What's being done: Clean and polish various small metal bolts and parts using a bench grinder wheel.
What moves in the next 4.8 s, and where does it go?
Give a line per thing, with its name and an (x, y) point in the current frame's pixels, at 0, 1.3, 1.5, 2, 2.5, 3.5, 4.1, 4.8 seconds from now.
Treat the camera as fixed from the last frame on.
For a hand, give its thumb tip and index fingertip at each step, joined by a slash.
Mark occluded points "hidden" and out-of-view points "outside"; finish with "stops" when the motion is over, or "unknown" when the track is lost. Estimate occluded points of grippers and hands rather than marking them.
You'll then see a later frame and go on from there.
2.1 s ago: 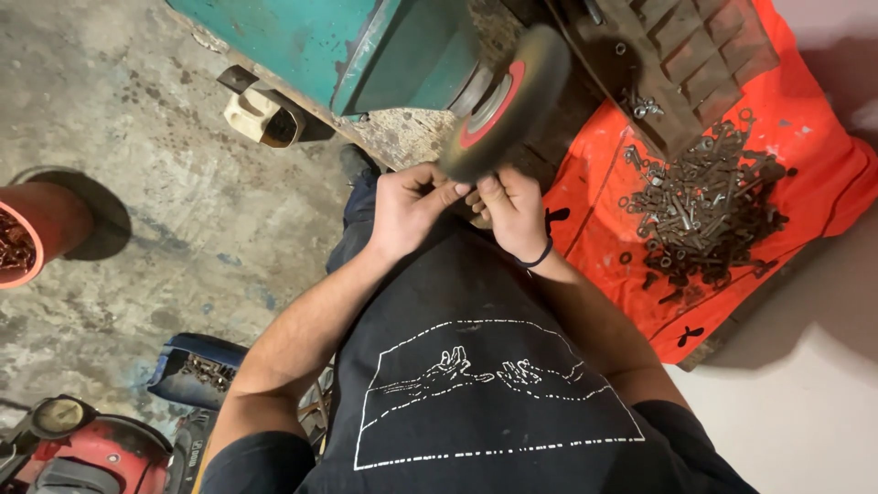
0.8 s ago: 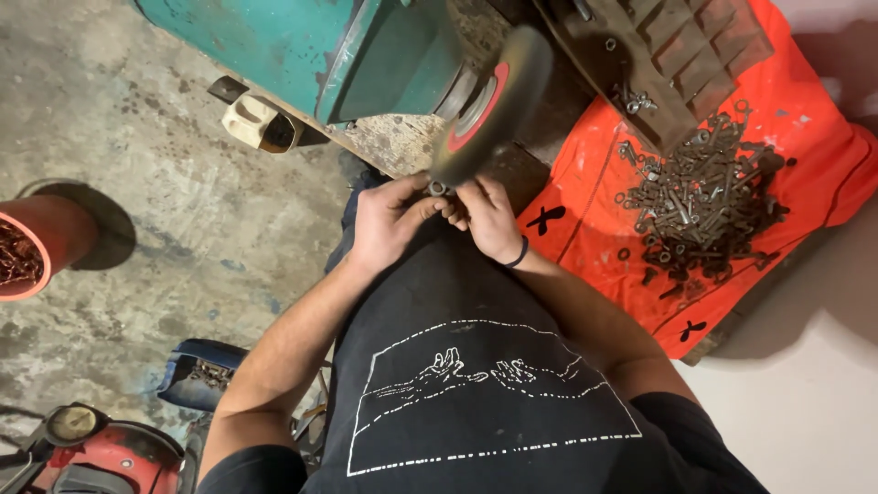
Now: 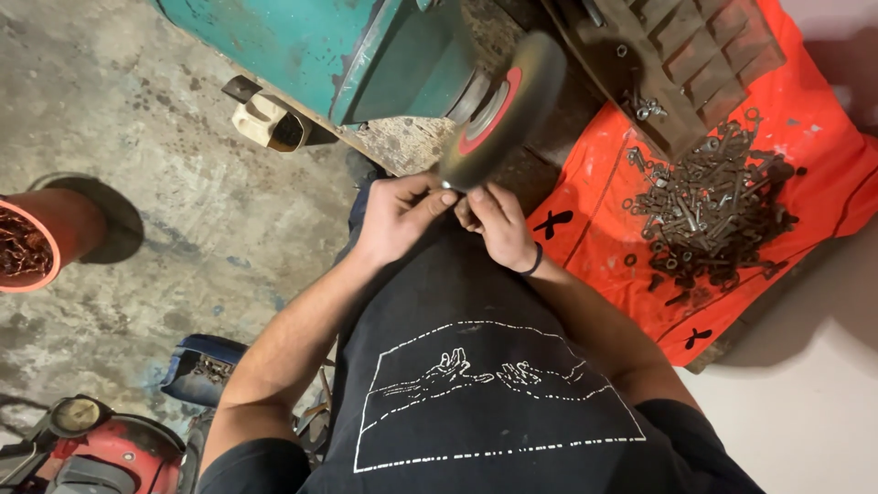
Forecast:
steel eye bolt: (449, 185) (449, 224) (452, 211) (446, 191) (452, 196) (506, 224) (609, 153) (621, 197)
left hand: (450, 192)/(455, 189) (438, 237)/(438, 211) (437, 231)/(439, 204) (440, 203)/(444, 189) (446, 203)/(444, 204) (414, 260)/(409, 262) (457, 298)/(460, 286) (458, 291)/(443, 288)
right hand: (475, 190)/(461, 207) (459, 224)/(460, 220) (459, 220)/(463, 205) (457, 200)/(460, 206) (464, 201)/(459, 208) (501, 233)/(507, 223) (592, 150)/(590, 151) (609, 257)/(609, 258)

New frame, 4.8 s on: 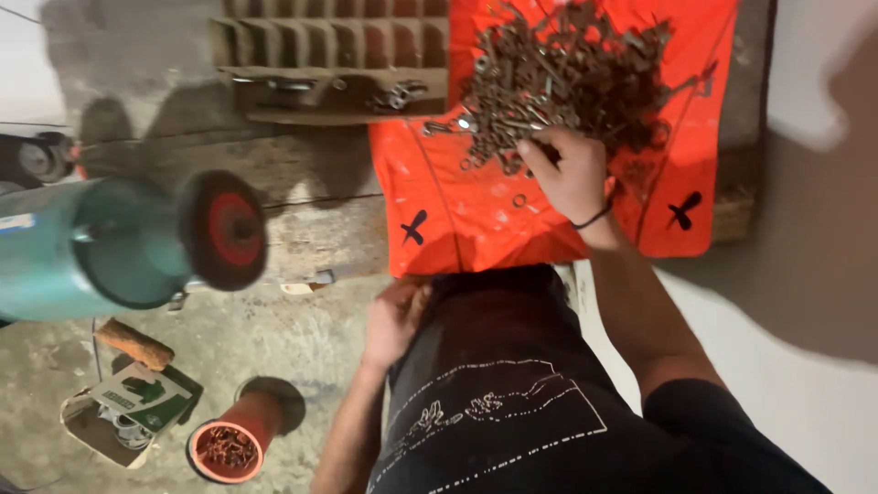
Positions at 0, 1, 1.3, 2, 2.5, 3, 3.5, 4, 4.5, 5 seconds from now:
small hex-head bolt: hidden hidden hidden (512, 183) (458, 227) (428, 250) (420, 250) (424, 245) (422, 242) (417, 241)
left hand: (427, 291)/(422, 295) (472, 296)/(467, 274) (480, 297)/(474, 276) (465, 285)/(462, 267) (441, 262)/(442, 244) (424, 260)/(423, 247) (422, 254)/(428, 249) (416, 252)/(421, 248) (412, 252)/(418, 245) (403, 253)/(409, 238)
right hand: (524, 140)/(533, 137) (517, 185)/(526, 170) (524, 181)/(527, 169) (527, 192)/(531, 178) (468, 224)/(467, 215) (431, 253)/(425, 241) (421, 253)/(415, 247) (426, 243)/(433, 246) (428, 236)/(436, 245) (424, 230)/(430, 241)

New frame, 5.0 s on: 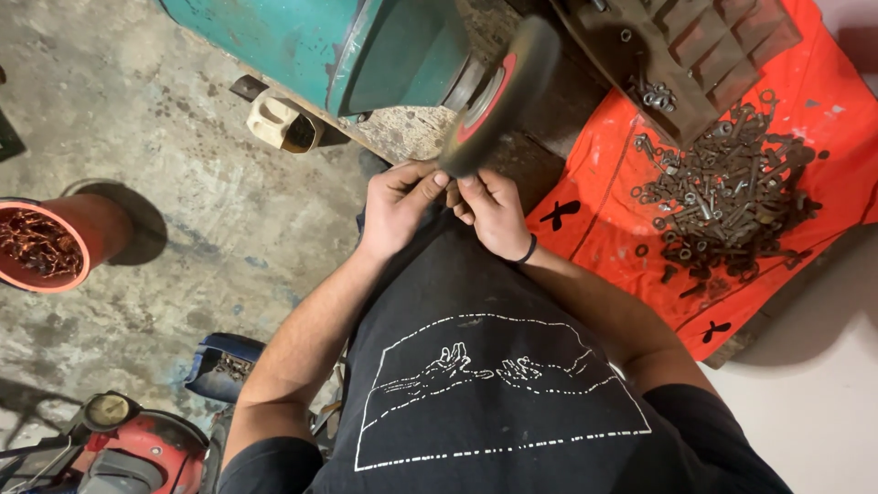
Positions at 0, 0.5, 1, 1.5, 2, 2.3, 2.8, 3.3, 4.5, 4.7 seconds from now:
left hand: (443, 175)/(455, 168) (444, 176)/(454, 183) (446, 176)/(457, 177) (447, 184)/(447, 177) (448, 183)/(447, 175) (444, 191)/(442, 182) (449, 189)/(445, 183) (450, 191)/(448, 185) (447, 187)/(449, 182) (452, 181)/(454, 180)
right hand: (467, 174)/(450, 185) (469, 177)/(452, 187) (472, 176)/(455, 190) (473, 174)/(461, 190) (471, 174)/(468, 196) (457, 188)/(456, 175) (462, 185)/(461, 177) (461, 187)/(464, 180) (453, 194)/(448, 202) (461, 187)/(452, 196)

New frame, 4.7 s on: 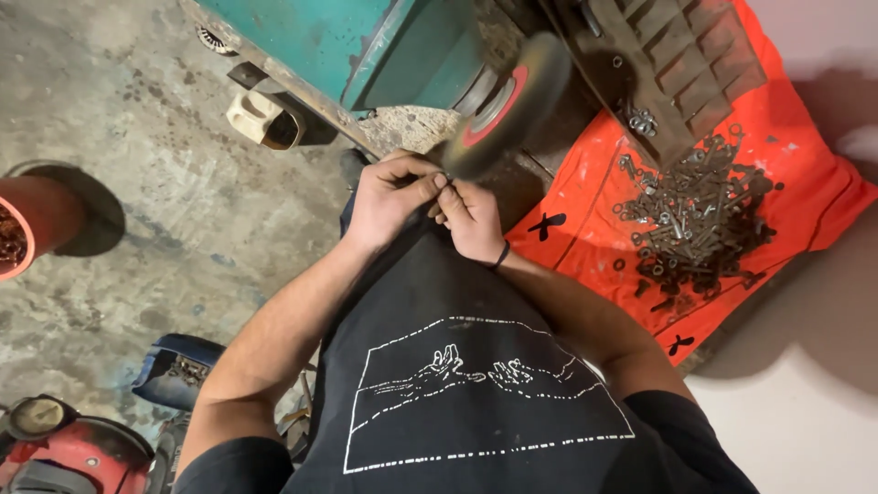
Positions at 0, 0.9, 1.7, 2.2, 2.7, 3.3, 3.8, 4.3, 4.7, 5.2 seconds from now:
small hex-head bolt: (447, 180) (447, 176) (442, 188) (443, 187) (447, 182) (442, 184) (432, 219) (445, 205) (453, 196) (451, 195)
left hand: (438, 181)/(439, 180) (439, 177)/(439, 178) (433, 185)/(434, 184) (437, 193)/(435, 189) (439, 182)/(437, 181) (435, 188)/(436, 186) (431, 229)/(433, 212) (433, 213)/(431, 198) (442, 201)/(437, 193) (443, 197)/(439, 199)
right hand: (443, 188)/(432, 196) (444, 186)/(433, 196) (439, 193)/(435, 194) (441, 199)/(441, 196) (444, 191)/(443, 192) (440, 193)/(438, 189) (441, 224)/(452, 212) (459, 213)/(448, 206) (466, 205)/(458, 204) (466, 202)/(460, 207)

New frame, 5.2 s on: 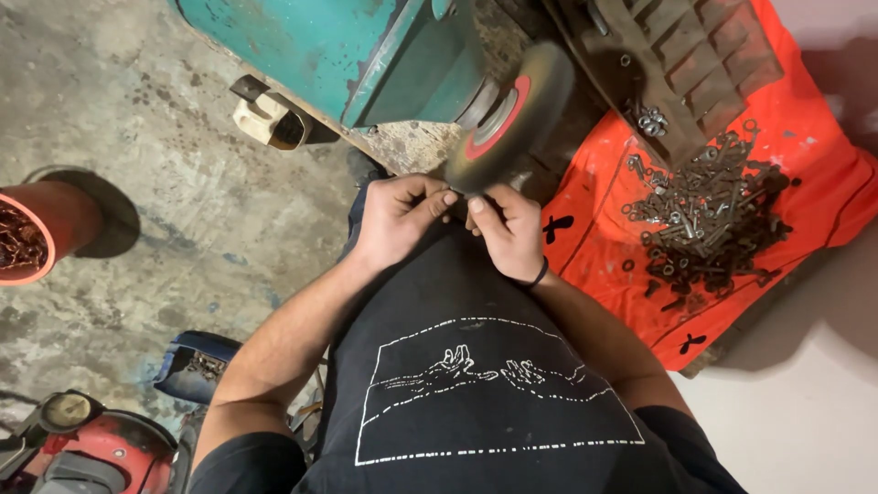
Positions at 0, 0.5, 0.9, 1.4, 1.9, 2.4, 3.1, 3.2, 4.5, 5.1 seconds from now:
right hand: (475, 199)/(469, 204) (471, 201)/(469, 207) (470, 201)/(466, 203) (470, 200)/(463, 203) (468, 201)/(465, 203) (469, 202)/(469, 205) (473, 195)/(479, 189) (468, 195)/(473, 187) (468, 198)/(473, 202) (473, 191)/(480, 189)

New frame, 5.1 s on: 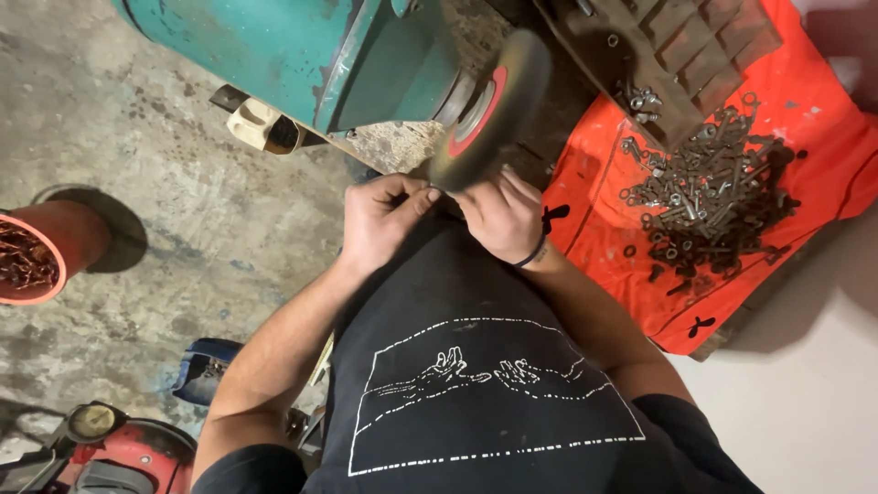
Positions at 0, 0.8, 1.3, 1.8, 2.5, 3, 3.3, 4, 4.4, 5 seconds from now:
small hex-head bolt: (442, 189) (448, 190) (442, 181) (434, 177) (451, 209) (582, 171) (605, 164) stops
left hand: (433, 191)/(426, 197) (440, 193)/(434, 188) (432, 182)/(424, 174) (426, 176)/(422, 173) (398, 233)/(399, 239) (424, 274)/(404, 293) (454, 267)/(440, 286) (549, 250)/(530, 253) (548, 258)/(538, 258) (599, 308)/(601, 278)
right hand: (459, 183)/(465, 180) (445, 197)/(447, 184) (434, 185)/(430, 177) (432, 184)/(428, 176) (449, 221)/(453, 222) (590, 181)/(596, 186) (603, 240)/(604, 239) (613, 278)/(617, 272) (608, 242)/(618, 236) (618, 301)/(634, 296)

